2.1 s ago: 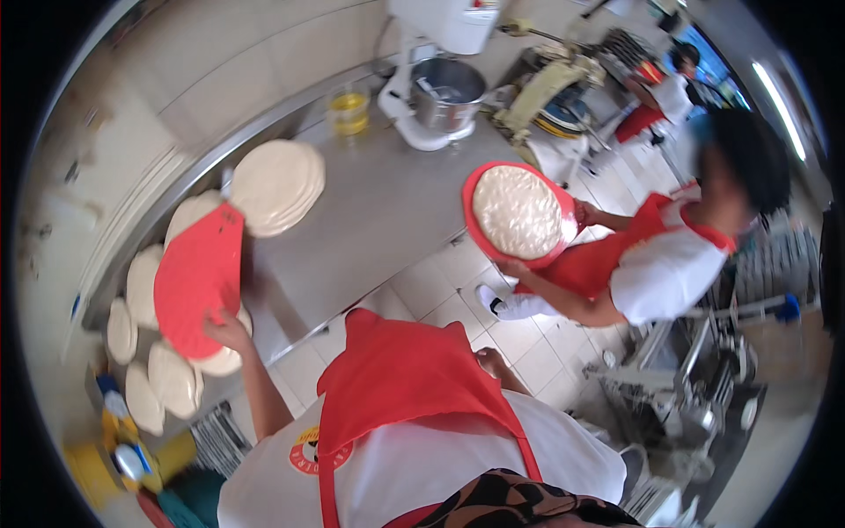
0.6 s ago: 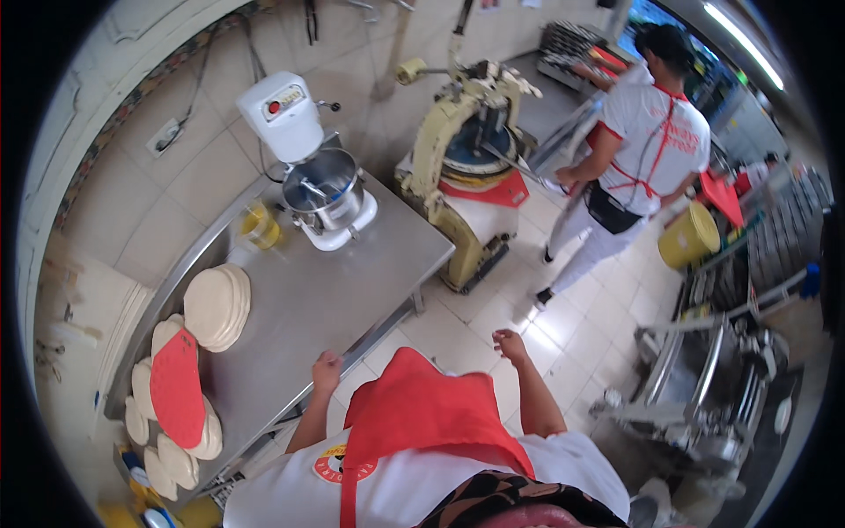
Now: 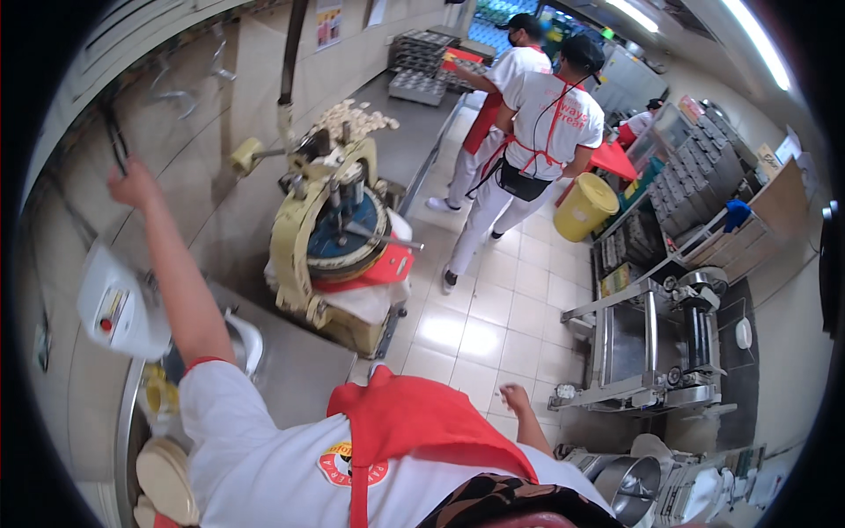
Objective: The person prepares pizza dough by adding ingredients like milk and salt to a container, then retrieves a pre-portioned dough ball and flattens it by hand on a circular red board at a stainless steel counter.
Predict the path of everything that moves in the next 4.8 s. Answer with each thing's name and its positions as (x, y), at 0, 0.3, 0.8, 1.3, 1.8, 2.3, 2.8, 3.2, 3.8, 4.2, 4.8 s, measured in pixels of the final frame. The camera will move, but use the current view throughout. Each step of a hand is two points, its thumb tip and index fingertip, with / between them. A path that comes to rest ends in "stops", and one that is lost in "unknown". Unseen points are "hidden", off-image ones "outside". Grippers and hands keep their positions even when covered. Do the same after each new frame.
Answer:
black-handled pliers: (116, 140) (122, 136) (126, 137) (156, 108) (385, 175) (416, 193) (403, 215) (385, 228) (385, 243) (369, 227) (347, 222)
left hand: (134, 153)/(120, 167) (144, 142)/(121, 169) (140, 140)/(142, 145) (157, 107)/(164, 111) (394, 185)/(396, 197) (394, 189)/(393, 186) (377, 209)/(378, 214) (365, 222)/(365, 226) (369, 228)/(371, 232) (358, 205)/(359, 212) (342, 198)/(342, 209)
right hand: (498, 389)/(500, 389) (509, 434)/(508, 438) (500, 362)/(504, 364) (488, 314)/(492, 314) (429, 236)/(431, 192) (393, 248)/(400, 264) (394, 249)/(392, 259) (384, 263)/(378, 271) (387, 253)/(392, 269) (370, 232)/(369, 250) (348, 225)/(347, 241)

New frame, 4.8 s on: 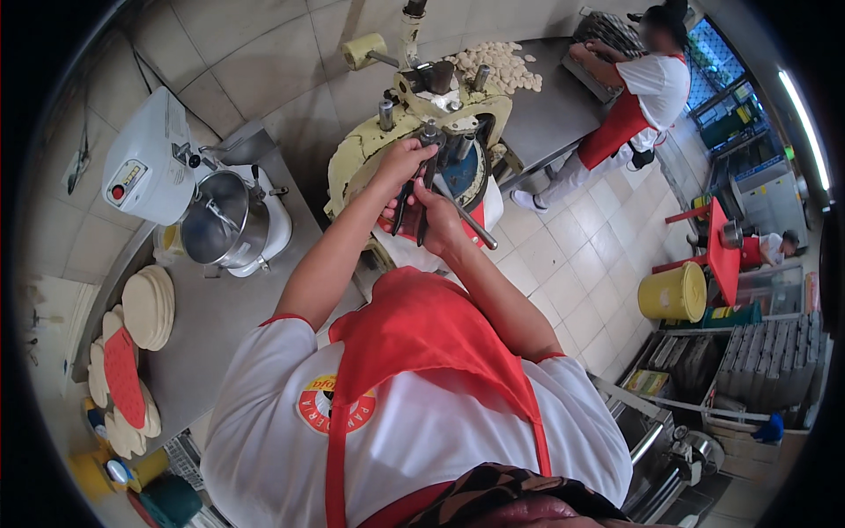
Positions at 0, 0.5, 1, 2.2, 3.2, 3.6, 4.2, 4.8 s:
black-handled pliers: (419, 182) (404, 185) (417, 178) (433, 175) (434, 204) (436, 207) (433, 197) (440, 203)
steel adjustment bolt: (429, 132) (441, 129) (483, 135) (454, 132) (472, 125) (473, 125) (467, 119) (472, 126)
left hand: (436, 147)/(430, 157) (427, 153)/(418, 162) (427, 150)/(419, 160) (423, 124)/(405, 119) (422, 130)/(415, 120) stops
right hand: (423, 181)/(411, 199) (400, 177)/(381, 199) (424, 181)/(426, 207) (425, 182)/(428, 200) (429, 189)/(428, 205) stops

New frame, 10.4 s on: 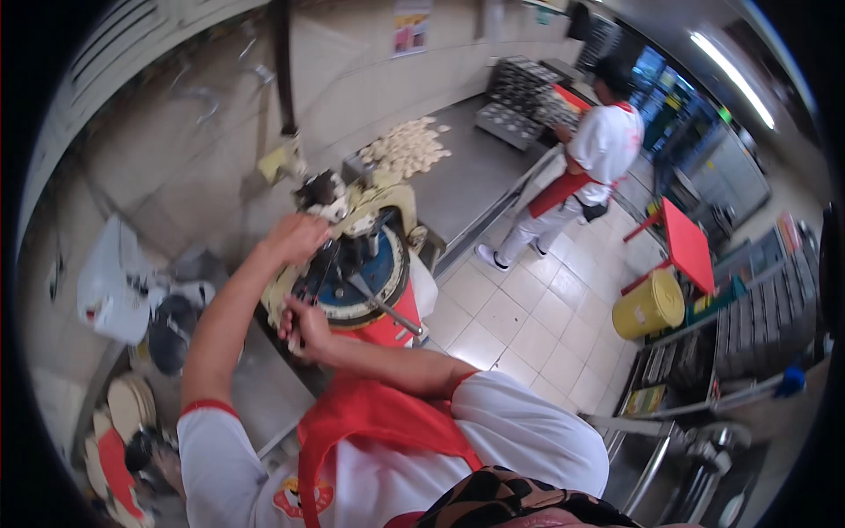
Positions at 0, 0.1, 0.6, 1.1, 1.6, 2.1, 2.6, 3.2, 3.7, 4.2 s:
black-handled pliers: (301, 304) (297, 311) (305, 319) (263, 316) (215, 301) (137, 151) (140, 110) (121, 156) stops
left hand: (331, 234)/(321, 233) (333, 233)/(322, 231) (295, 388)/(303, 386) (331, 446)/(341, 453) (309, 431)/(312, 434) (299, 437)/(304, 440) (319, 457)/(324, 458) (287, 451)/(294, 450) (240, 400)/(247, 403) (197, 332)/(195, 330)
right hand: (289, 297)/(292, 310) (294, 296)/(291, 306) (311, 295)/(299, 299) (284, 282)/(279, 263) (257, 284)/(253, 271) (164, 154)/(168, 114) (157, 120)/(163, 86) (170, 202)/(168, 163) (293, 335)/(293, 327) (324, 345)/(325, 337)

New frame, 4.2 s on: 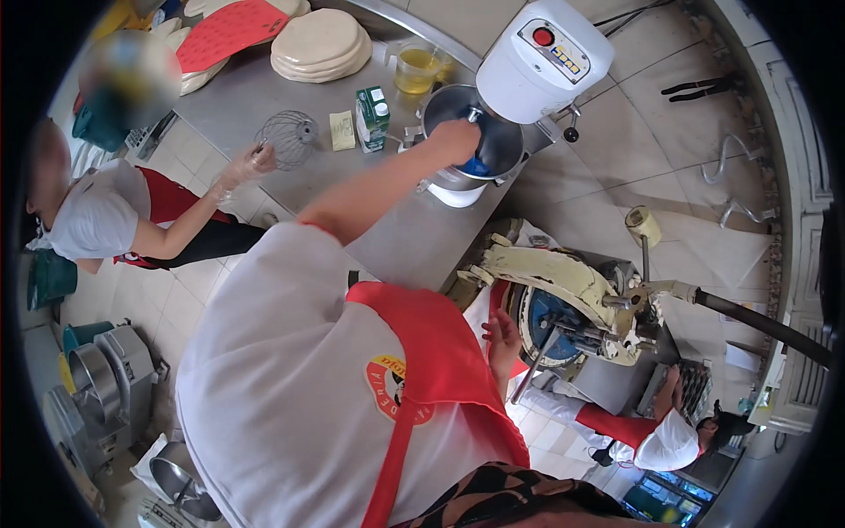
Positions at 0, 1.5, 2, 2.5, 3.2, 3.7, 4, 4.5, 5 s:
steel mixer bowl: (471, 137) (471, 137) (469, 140) (408, 224) (189, 342) (179, 352) (199, 383) (186, 331) (159, 156)
metal flat mixer paddle: (470, 132) (467, 140) (462, 137) (404, 236) (194, 349) (182, 358) (199, 384) (188, 333) (158, 161)
left hand: (466, 147)/(466, 142) (373, 128)/(368, 125) (429, 120)/(424, 128) (355, 206)/(354, 216) (181, 353)/(187, 358) (180, 371)/(186, 380) (195, 399)/(203, 406) (184, 347)/(193, 358) (151, 179)/(154, 181)
right hand: (495, 318)/(498, 311) (474, 308)/(476, 301) (475, 342)/(478, 336) (469, 353)/(471, 345) (378, 340)/(379, 333) (309, 281)/(312, 276) (267, 215)/(273, 208) (189, 120)/(197, 109) (209, 116)/(211, 84)

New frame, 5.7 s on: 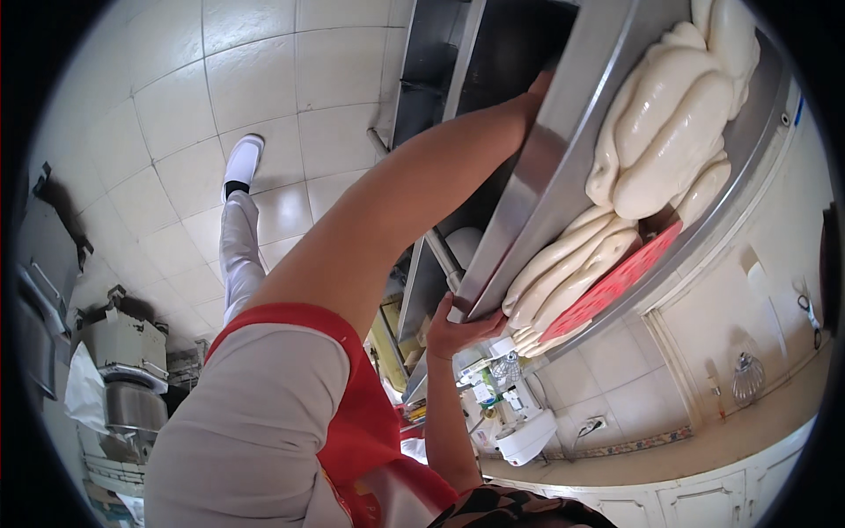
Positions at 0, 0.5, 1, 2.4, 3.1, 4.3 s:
left hand: (582, 103)/(579, 84) (404, 117)/(387, 88) (126, 265)/(116, 268) (376, 332)/(376, 323) (385, 319)/(381, 312) (482, 442)/(481, 437)
right hand: (452, 295)/(506, 307) (448, 288)/(501, 298) (408, 313)/(440, 295) (285, 383)/(277, 379) (309, 390)/(302, 385) (337, 366)/(333, 362)

